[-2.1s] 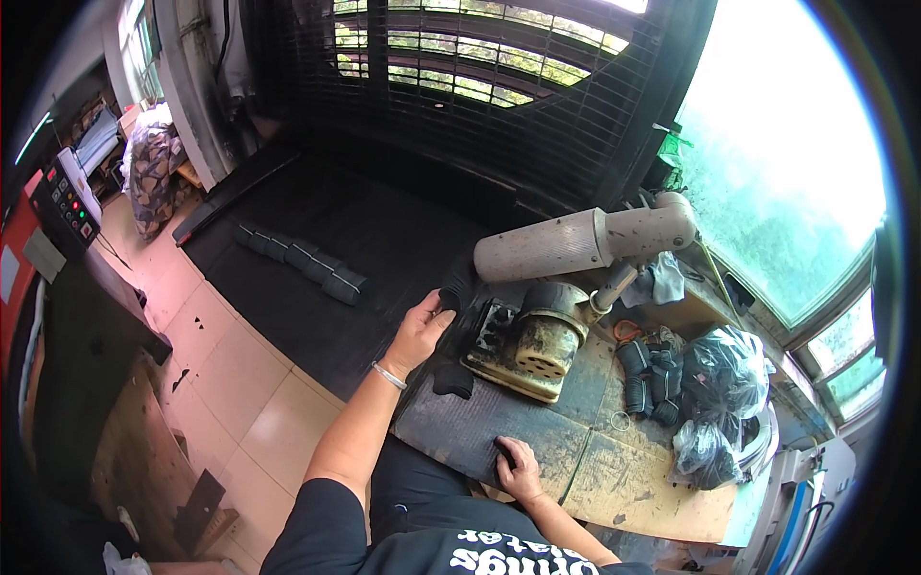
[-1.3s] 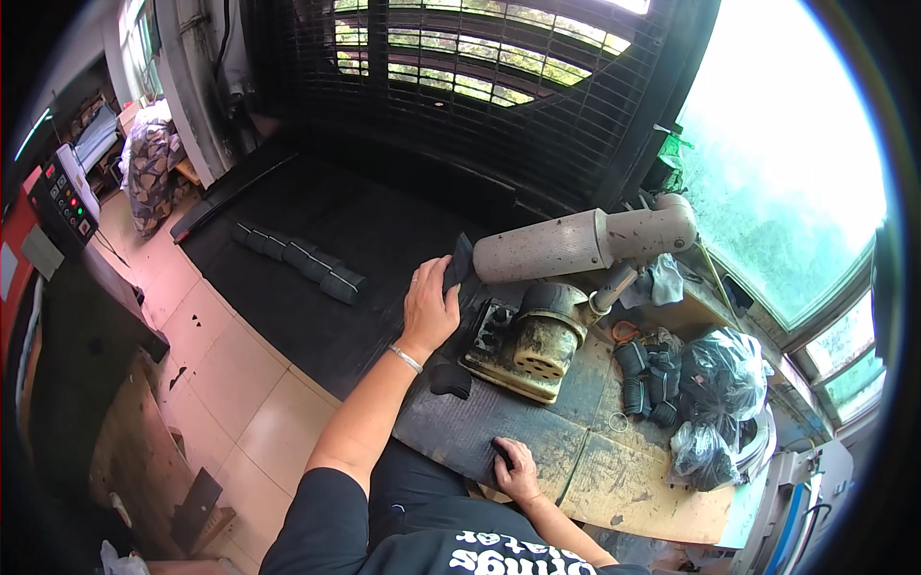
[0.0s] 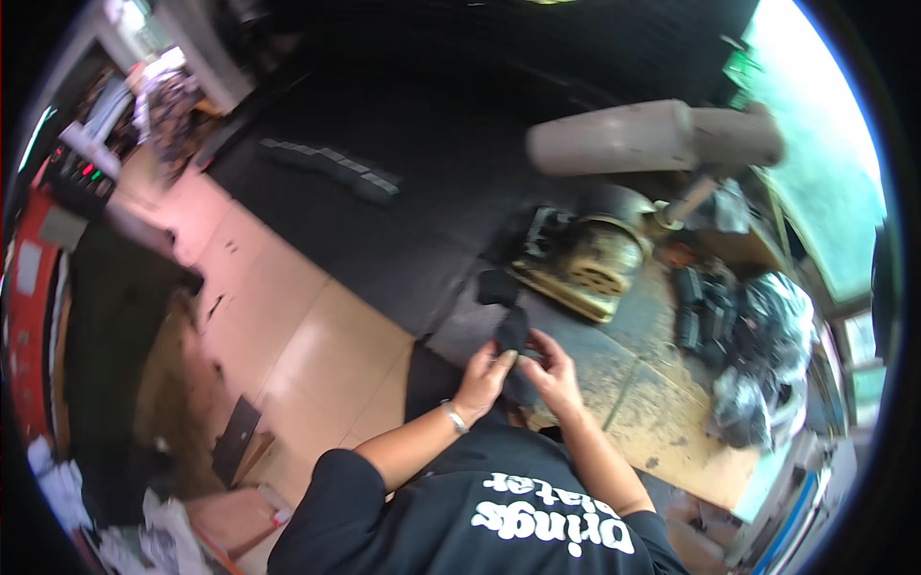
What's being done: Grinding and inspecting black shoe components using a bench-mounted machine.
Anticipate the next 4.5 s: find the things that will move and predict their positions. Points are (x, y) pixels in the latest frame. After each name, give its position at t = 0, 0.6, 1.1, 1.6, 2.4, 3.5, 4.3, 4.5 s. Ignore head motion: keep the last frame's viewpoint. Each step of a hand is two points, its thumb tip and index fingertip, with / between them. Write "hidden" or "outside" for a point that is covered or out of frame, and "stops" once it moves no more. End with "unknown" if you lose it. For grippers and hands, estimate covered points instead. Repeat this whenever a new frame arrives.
stack of black shoe pieces: (511, 332) (505, 334) (495, 338) (491, 314) (578, 350) (582, 345) stops
left hand: (512, 354)/(520, 340) (500, 357)/(494, 324) (483, 352)/(490, 318) (488, 333)/(492, 264) (561, 369)/(585, 325) (562, 366)/(562, 316) (567, 367)/(580, 319) (569, 366)/(580, 319)
right hand: (521, 362)/(531, 331) (515, 364)/(526, 328) (510, 358)/(510, 326) (509, 335)/(510, 306) (574, 378)/(596, 328) (599, 356)/(629, 335) (594, 351)/(612, 325) (586, 368)/(610, 327)

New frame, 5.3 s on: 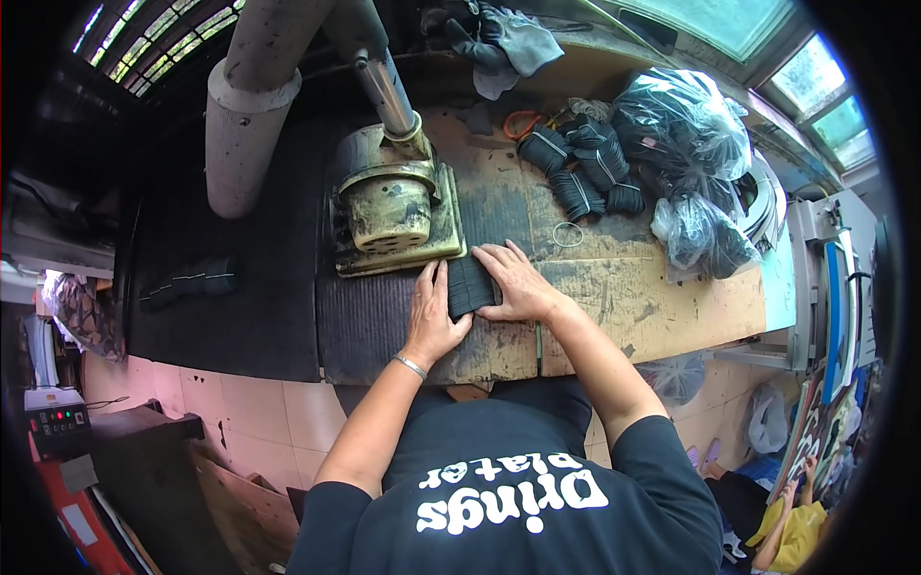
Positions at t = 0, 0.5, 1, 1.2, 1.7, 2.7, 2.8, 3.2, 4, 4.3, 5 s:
stack of black shoe pieces: (468, 285) (467, 283) (471, 280) (474, 285) (481, 303) (484, 326) (478, 328) (454, 322) (458, 319) (485, 348) (414, 311)
pale rubber band: (568, 234) (568, 234) (568, 234) (568, 234) (568, 234) (493, 293) (491, 314) (459, 332) (458, 324) (478, 336) (411, 313)
left hand: (467, 314)/(443, 259) (467, 313)/(448, 264) (465, 308)/(448, 262) (467, 311)/(449, 257) (464, 330)/(460, 275) (463, 343)/(478, 304) (462, 349)/(476, 310) (461, 345)/(433, 310) (464, 340)/(442, 292) (468, 370)/(471, 323) (430, 331)/(398, 290)
right hand: (486, 314)/(477, 247) (482, 310)/(481, 250) (489, 304)/(479, 244) (491, 308)/(476, 251) (495, 328)/(478, 274) (490, 297)/(489, 295) (494, 307)/(493, 307) (490, 346)/(472, 348) (470, 320)/(473, 278) (475, 298)/(459, 300) (478, 327)/(459, 321)

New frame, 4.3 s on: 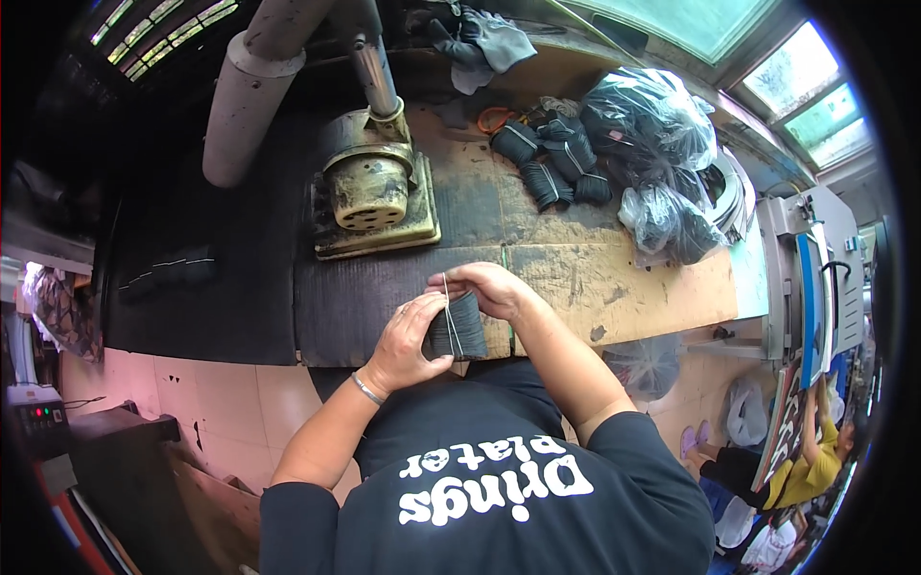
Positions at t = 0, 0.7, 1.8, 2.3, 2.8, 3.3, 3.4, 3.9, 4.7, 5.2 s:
stack of black shoe pieces: (458, 325) (390, 292) (220, 263) stops
bundle of black shoe pieces: (571, 152) (571, 152) (571, 152) (563, 164) (452, 291) (447, 291) (448, 291) (463, 299) (451, 301) (447, 303)
pale rubber band: (450, 316) (387, 296) (221, 260) stops
pale rubber band: (573, 155) (573, 155) (573, 155) (514, 220) (449, 291) (448, 283) (448, 282) (464, 295) (545, 227) (548, 229)
left hand: (442, 351)/(444, 302) (404, 316)/(374, 276) (235, 267)/(204, 266) (326, 331)/(294, 307) (458, 329)/(435, 267) (460, 325)/(439, 267) (460, 324)/(440, 266) (461, 327)/(449, 277) (440, 333)/(431, 278) (445, 332)/(430, 276)
right hand: (447, 282)/(432, 285) (451, 313)/(432, 307) (474, 303)/(462, 293) (555, 218)/(538, 169) (470, 306)/(461, 267) (455, 297)/(461, 297) (457, 295)/(463, 294) (465, 270)/(465, 275) (537, 228)/(549, 220) (450, 283)/(447, 279)

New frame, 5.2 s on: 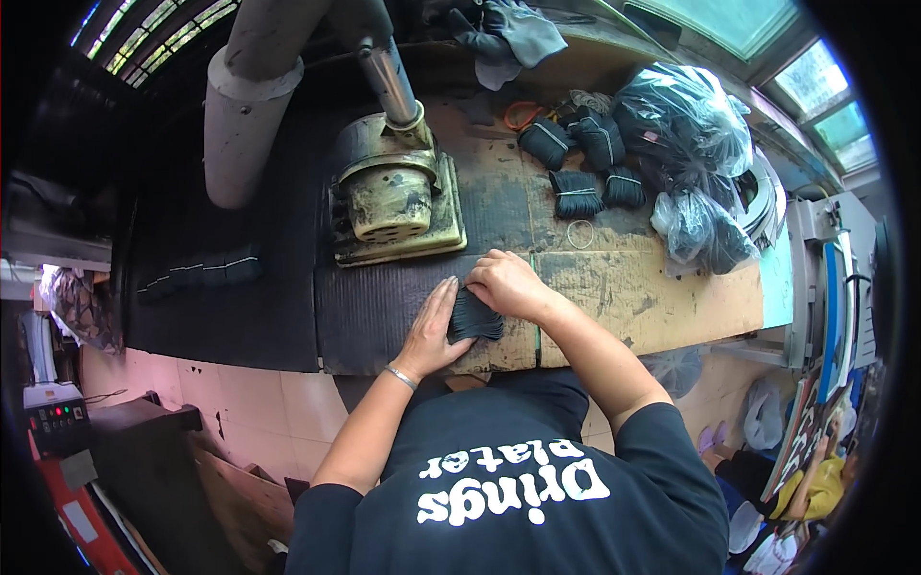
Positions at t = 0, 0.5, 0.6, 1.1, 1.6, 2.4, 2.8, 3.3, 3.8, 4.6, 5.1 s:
bundle of black shoe pieces: (473, 313) (476, 312) (474, 313) (475, 315) (474, 313) (473, 328) (471, 323) (474, 319) (474, 319) (464, 277) (458, 280)
left hand: (470, 338)/(456, 280) (471, 336)/(463, 285) (470, 337)/(464, 286) (474, 336)/(466, 284) (472, 341)/(467, 290) (466, 353)/(465, 302) (468, 345)/(461, 293) (468, 345)/(461, 289) (465, 342)/(458, 283) (468, 302)/(437, 253) (462, 300)/(438, 254)
right hand: (476, 288)/(474, 283) (514, 246)/(505, 233) (503, 244)/(493, 234) (480, 280)/(472, 270) (497, 270)/(479, 257) (486, 273)/(473, 264) (490, 291)/(477, 285) (476, 285)/(470, 279) (476, 288)/(468, 282) (464, 287)/(478, 242) (460, 297)/(463, 250)

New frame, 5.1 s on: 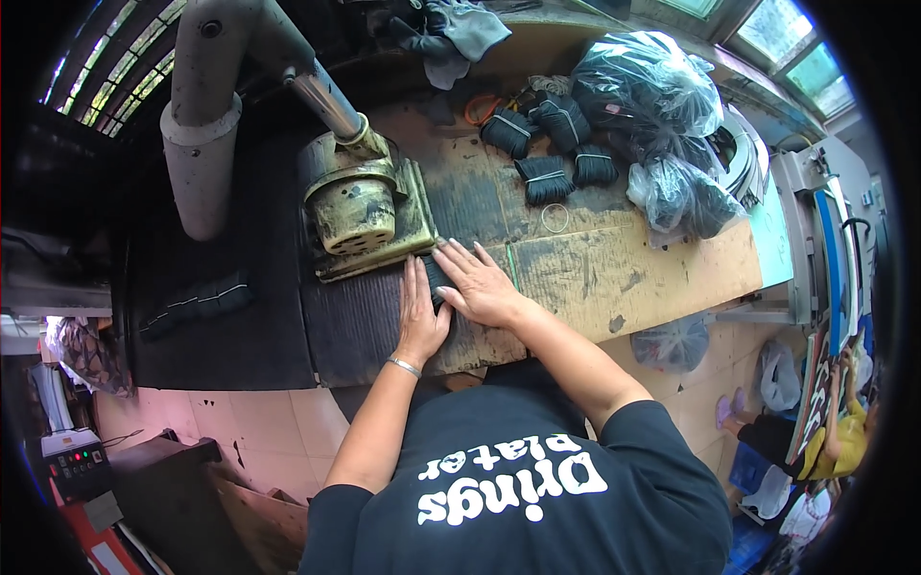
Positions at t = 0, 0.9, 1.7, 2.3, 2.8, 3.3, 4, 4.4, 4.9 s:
bundle of black shoe pieces: (436, 279) (441, 275) (440, 272) (447, 287) (466, 323) (464, 321) (450, 323) (450, 323) (433, 323)
left hand: (448, 298)/(416, 257) (446, 305)/(409, 276) (449, 301)/(417, 268) (451, 306)/(416, 270) (458, 342)/(448, 310) (456, 341)/(447, 310) (452, 341)/(438, 303) (451, 339)/(436, 304) (447, 329)/(423, 303)
right hand: (444, 295)/(440, 250) (465, 301)/(467, 255) (463, 298)/(454, 269) (467, 301)/(461, 274) (486, 340)/(475, 305) (488, 338)/(480, 301) (472, 343)/(456, 305) (469, 340)/(456, 302) (456, 337)/(438, 302)

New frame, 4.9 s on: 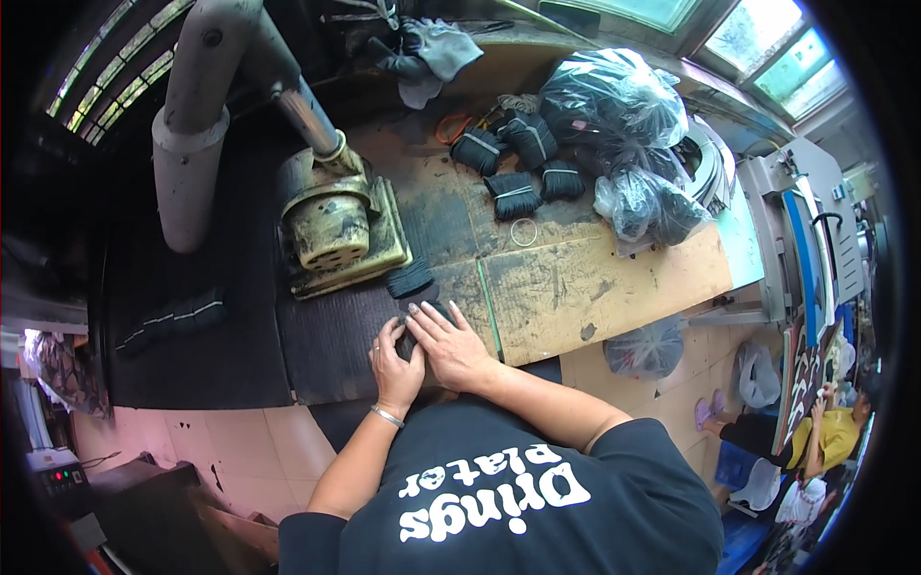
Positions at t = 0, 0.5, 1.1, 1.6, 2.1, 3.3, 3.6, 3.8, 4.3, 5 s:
bundle of black shoe pieces: (406, 339) (410, 334) (364, 326) (198, 253) (189, 225) (177, 251) (179, 255) (183, 253) (192, 237) (196, 233)
left hand: (420, 345)/(396, 319) (419, 343)/(400, 327) (364, 356)/(336, 347) (214, 275)/(188, 283) (211, 241)/(184, 250) (198, 271)/(176, 290) (202, 277)/(179, 295) (207, 276)/(183, 292) (216, 257)/(193, 268) (220, 250)/(197, 261)
right hand: (429, 353)/(410, 319) (430, 353)/(412, 316) (458, 338)/(452, 302) (432, 343)/(419, 312) stops

